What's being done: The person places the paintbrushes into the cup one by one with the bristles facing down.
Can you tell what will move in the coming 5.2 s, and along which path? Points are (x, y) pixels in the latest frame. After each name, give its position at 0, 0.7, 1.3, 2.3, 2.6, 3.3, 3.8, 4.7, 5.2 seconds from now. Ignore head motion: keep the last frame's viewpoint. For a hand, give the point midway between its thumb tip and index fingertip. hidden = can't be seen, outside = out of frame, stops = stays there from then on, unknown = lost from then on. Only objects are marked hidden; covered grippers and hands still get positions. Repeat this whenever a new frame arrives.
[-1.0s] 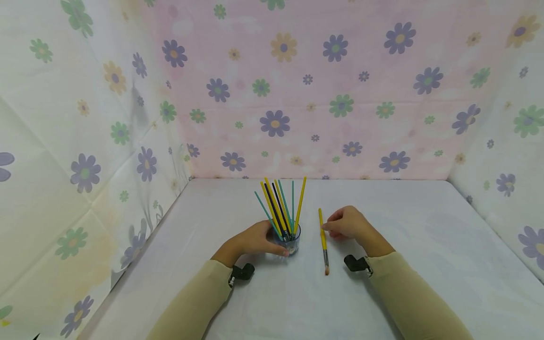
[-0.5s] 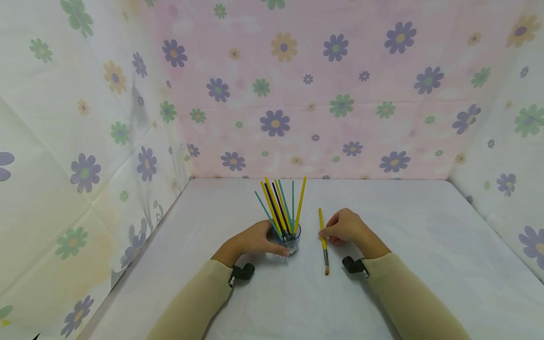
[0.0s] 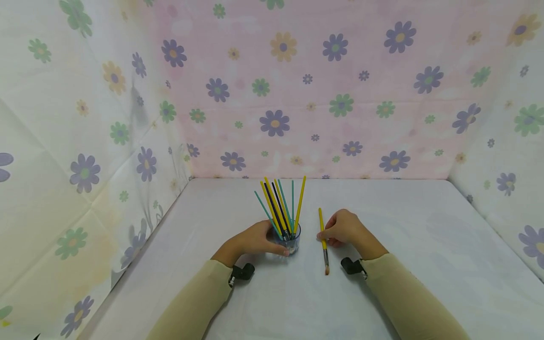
yellow flat paintbrush: (324, 242) (326, 242) (327, 239) (327, 228) (327, 226) (328, 211) (327, 199) (317, 194) (310, 199)
right hand: (317, 234) (319, 234) (320, 231) (320, 219) (320, 216) (323, 204) (322, 196) (311, 192) (304, 199)

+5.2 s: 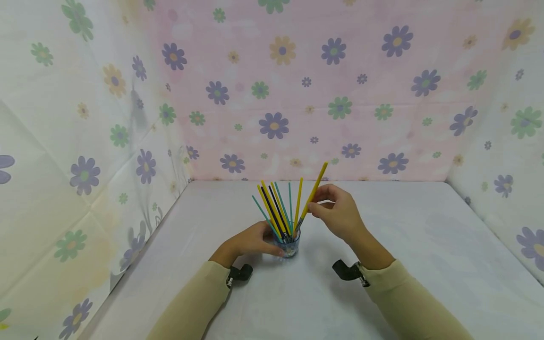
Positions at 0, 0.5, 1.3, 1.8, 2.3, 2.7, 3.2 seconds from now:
yellow flat paintbrush: (309, 200) (304, 209) (302, 214) stops
right hand: (304, 201) (300, 206) (297, 214) (298, 218) (302, 227) stops

